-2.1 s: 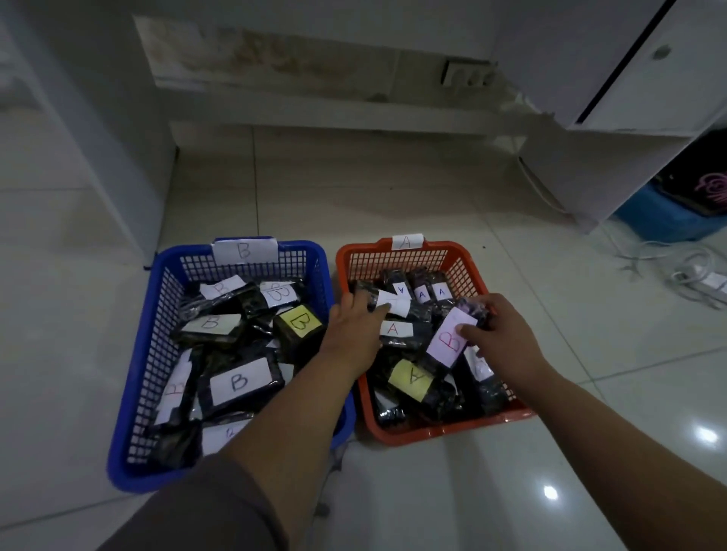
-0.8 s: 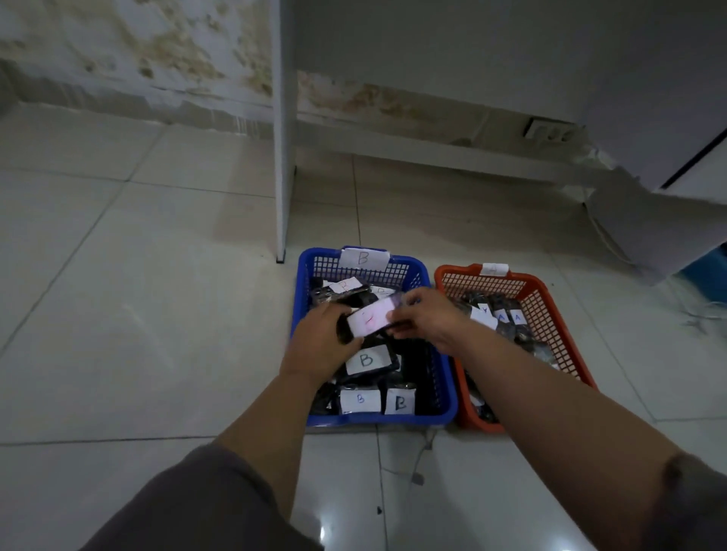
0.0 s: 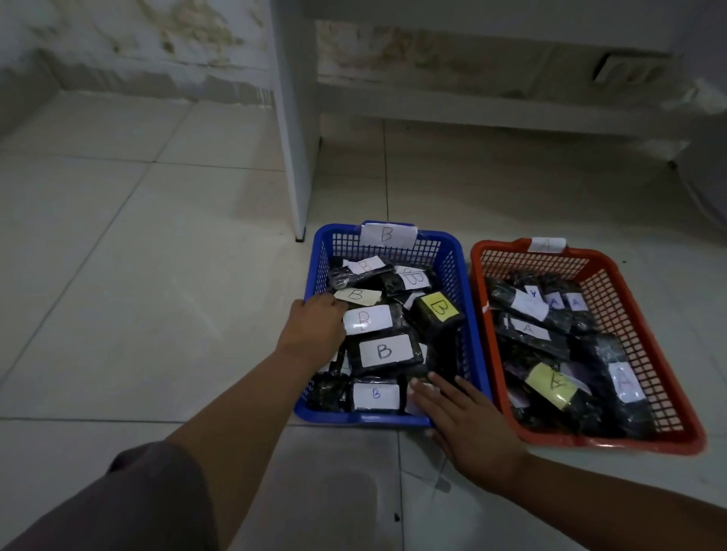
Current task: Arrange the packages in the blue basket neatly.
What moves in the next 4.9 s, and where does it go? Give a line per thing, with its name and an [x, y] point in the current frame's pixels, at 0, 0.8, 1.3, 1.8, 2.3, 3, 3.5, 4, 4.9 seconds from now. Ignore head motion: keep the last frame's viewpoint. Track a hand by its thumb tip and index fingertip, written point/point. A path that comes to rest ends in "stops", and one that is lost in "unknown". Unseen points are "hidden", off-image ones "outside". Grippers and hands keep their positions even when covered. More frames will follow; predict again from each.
black package with white red-B label: [365, 265] [365, 265] [365, 265] [367, 266] [358, 267] [345, 241] [354, 252] [374, 266] [373, 255]
black package with cream B label: [358, 296] [358, 296] [358, 296] [358, 296] [358, 296] [354, 295] [387, 294] [448, 256] [445, 248]
left hand: [339, 316]/[346, 307] [357, 413]/[359, 353] [363, 319]/[362, 280] [354, 275]/[352, 261] [348, 276]/[347, 261] [333, 257]/[325, 234] [339, 259]/[337, 236] [360, 266]/[364, 247] [353, 267]/[361, 247]
right hand: [426, 419]/[414, 390] [436, 373]/[437, 348] [458, 311]/[460, 286] [422, 280]/[424, 262] [416, 277]/[416, 261] [362, 287]/[364, 272] [390, 300]/[381, 280] [452, 260]/[454, 242] [435, 269]/[447, 241]

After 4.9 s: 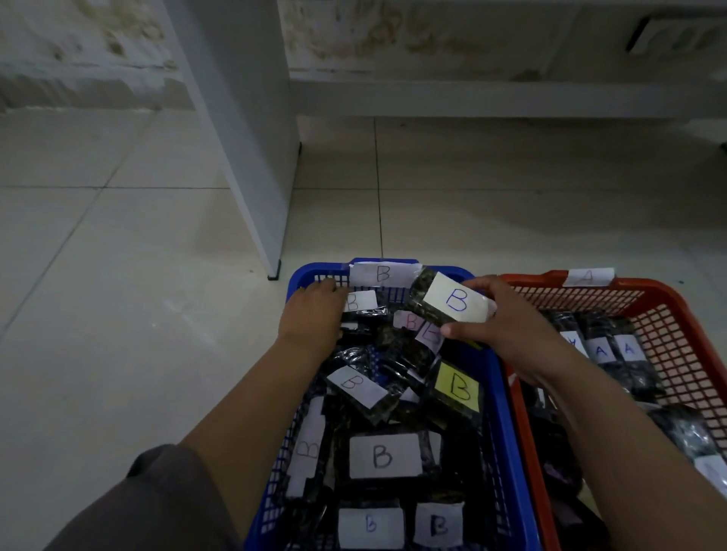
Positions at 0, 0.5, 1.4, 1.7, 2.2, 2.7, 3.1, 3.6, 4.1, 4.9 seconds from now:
black package with cream B label: [453, 300] [472, 280] [419, 299] [420, 301] [419, 308] [431, 305] stops
slim black package with white black-B label: [428, 337] [432, 334] [385, 356] [384, 357] [377, 353] [310, 340] [299, 338] [307, 344] [312, 328] [358, 373]
black package with pink red-B label: [408, 322] hidden hidden hidden hidden [381, 359] [385, 358] [398, 357] [363, 347] [385, 321]
left hand: [336, 317]/[345, 289] [431, 357]/[426, 321] [355, 374]/[379, 334] [353, 377]/[379, 332] [352, 371]/[375, 333] [298, 365]/[286, 342] [290, 357]/[277, 338] [295, 364]/[282, 346] [287, 350]/[275, 332] [311, 362]/[322, 347]
right hand: [440, 331]/[456, 287] [464, 308]/[479, 264] [429, 313]/[429, 281] [430, 312]/[432, 282] [432, 320]/[424, 297] [391, 360]/[377, 330] [384, 350]/[361, 336] [409, 344]/[402, 333] [349, 368]/[366, 349] [393, 342]/[393, 298]

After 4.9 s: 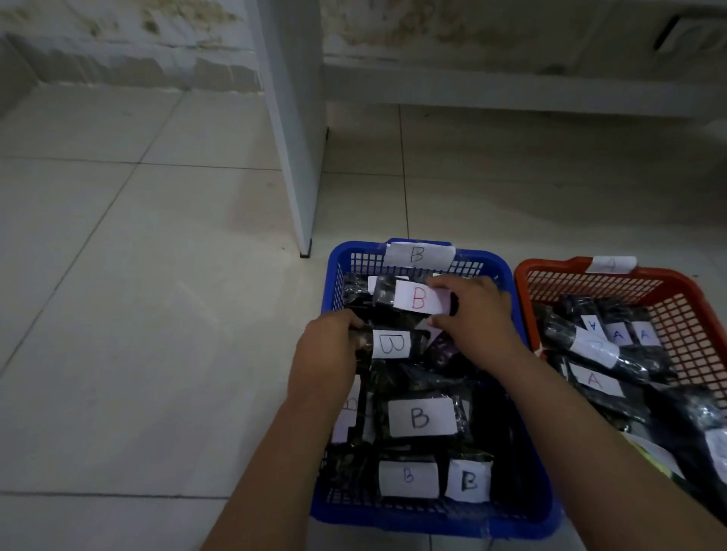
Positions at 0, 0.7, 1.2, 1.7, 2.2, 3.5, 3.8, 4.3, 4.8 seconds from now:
black package with yellow B label: [478, 358] [478, 358] [478, 358] [478, 358] [478, 358] [478, 358] [478, 358] [479, 328] [414, 310]
black package with pink red-B label: [418, 298] [377, 320] [384, 328] [404, 324] [404, 328] hidden hidden hidden [421, 349]
flat black package with blue-B label: hidden hidden [432, 317] [452, 306] [454, 306] [457, 327] [395, 325] [386, 333] [357, 310]
left hand: [352, 330]/[361, 318] [345, 337]/[359, 313] [374, 349]/[386, 332] [371, 326]/[384, 316] [382, 346]/[400, 306] [436, 338]/[425, 327] [390, 343]/[374, 315] [375, 346]/[364, 308] [348, 323]/[334, 289]
right hand: [427, 315]/[428, 275] [394, 320]/[388, 308] [436, 322]/[432, 296] [470, 305]/[467, 287] [475, 304]/[472, 288] [470, 349]/[481, 330] [478, 350]/[475, 314] [481, 339]/[486, 310] [416, 334]/[426, 290]

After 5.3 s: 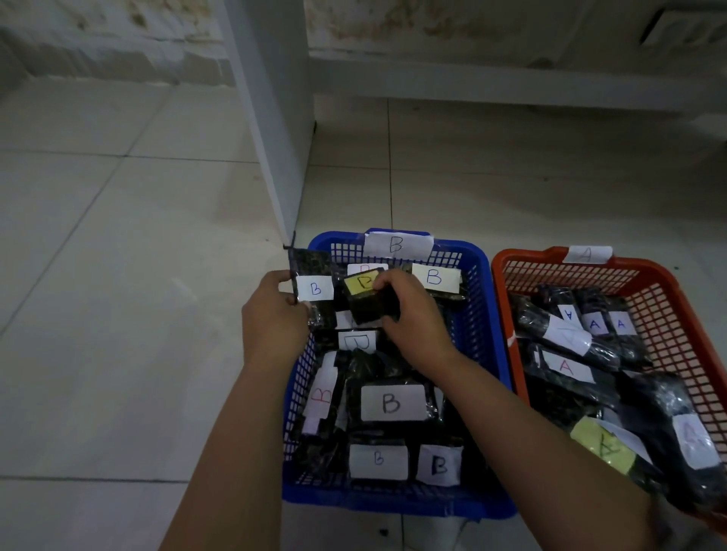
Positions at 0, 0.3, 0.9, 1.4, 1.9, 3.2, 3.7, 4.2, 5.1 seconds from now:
black package with yellow B label: [366, 292] [358, 298] [341, 297] [326, 297] [325, 300] [332, 310] stops
flat black package with blue-B label: [315, 289] [317, 294] [334, 298] [358, 300] [357, 305] [440, 340] [446, 347] [440, 352] [437, 371]
small black package with red-B label: hidden hidden [427, 343] [430, 349] [420, 368] [429, 395] [429, 395] [431, 420] [382, 429]
wide black package with large B label: [393, 402] [393, 402] [393, 402] [393, 402] [393, 402] [393, 402] [393, 402] [390, 467] [351, 480]
left hand: [305, 301]/[297, 270] [308, 304]/[299, 276] [323, 309]/[314, 281] [345, 313]/[339, 278] [344, 316]/[339, 282] [428, 354]/[422, 334] [434, 380]/[425, 367] [429, 419]/[429, 364] [368, 436]/[388, 386]
right hand: [383, 319]/[372, 293] [373, 312]/[371, 275] [442, 332]/[436, 312] [431, 344]/[436, 345] [404, 368]/[410, 367] [433, 379]/[425, 361] [463, 356]/[447, 337] [443, 332]/[440, 292] [444, 345]/[445, 334]

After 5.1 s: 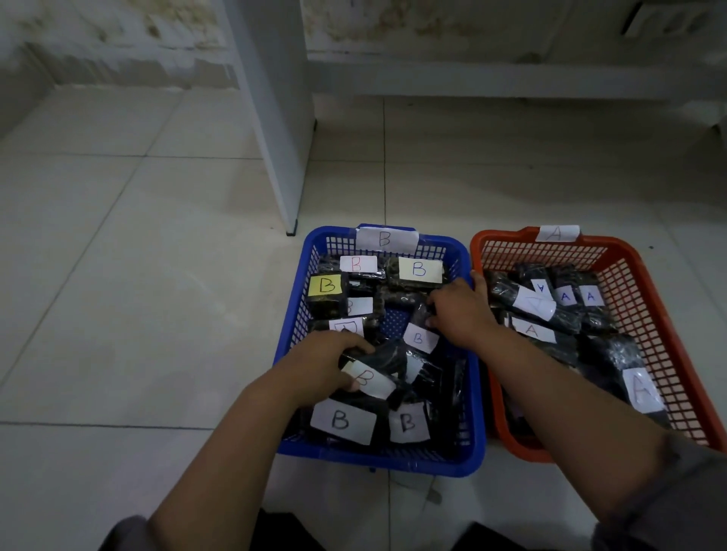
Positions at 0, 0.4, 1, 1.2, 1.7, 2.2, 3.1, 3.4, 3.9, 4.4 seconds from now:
flat black package with blue-B label: [420, 337] [426, 344] [420, 345] [420, 350] [420, 364] [425, 347] [428, 347] [434, 347] [433, 340] [434, 336]
small black package with red-B label: [368, 378] [333, 360] [337, 357] [338, 357] [339, 358] [340, 352] [338, 353] [346, 348] [346, 358] [389, 388]
long black package with pink B label: [413, 366] [413, 366] [413, 366] [399, 365] [399, 329] stops
left hand: [356, 384]/[374, 345] [321, 369]/[334, 333] [321, 366]/[335, 333] [324, 366]/[337, 334] [324, 369]/[336, 334] [328, 359]/[337, 328] [327, 358]/[338, 331] [334, 350]/[352, 325] [336, 363]/[340, 345] [398, 318]/[397, 297]
right hand: [426, 314]/[428, 306] [424, 312]/[412, 303] [414, 330]/[419, 323] [403, 369]/[410, 348] [425, 332]/[420, 332] [436, 339]/[435, 312] [432, 322]/[431, 307] [440, 323]/[432, 311] [436, 310]/[434, 303] [431, 323]/[438, 312]

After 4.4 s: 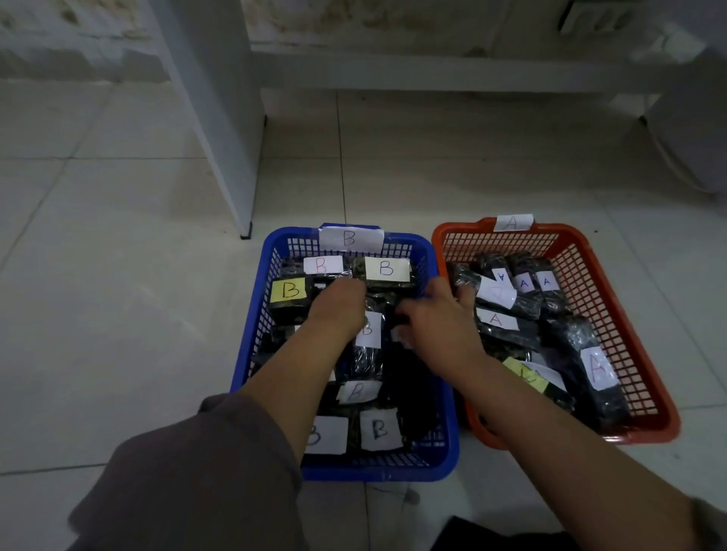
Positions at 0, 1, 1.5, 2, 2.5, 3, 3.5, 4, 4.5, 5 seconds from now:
small black package with red-B label: [359, 392] [363, 380] [355, 341] [312, 374] [304, 357] [303, 358] [316, 340] [387, 297] [350, 305] [352, 304]
narrow black package with lilac B label: hidden hidden [415, 294] [395, 328] [402, 311] [380, 342] [391, 337] [402, 332] hidden hidden
dark plastic-wrapped package: hidden hidden hidden hidden hidden hidden hidden [312, 351] [326, 351] [337, 355]
left hand: [364, 318]/[362, 296] [369, 366]/[354, 343] [353, 343]/[352, 330] [305, 373]/[315, 353] [288, 352]/[308, 336] [285, 352]/[307, 335] [304, 336]/[313, 322] [312, 368]/[309, 328] [332, 372]/[317, 326] [330, 381]/[339, 348]
right hand: [398, 321]/[404, 308] [422, 313]/[424, 314] [417, 308]/[424, 308] [364, 356]/[403, 283] [378, 328]/[411, 270] [369, 362]/[358, 311] [370, 314]/[361, 284] [422, 296]/[414, 283] [355, 314]/[360, 285] [361, 319]/[355, 284]

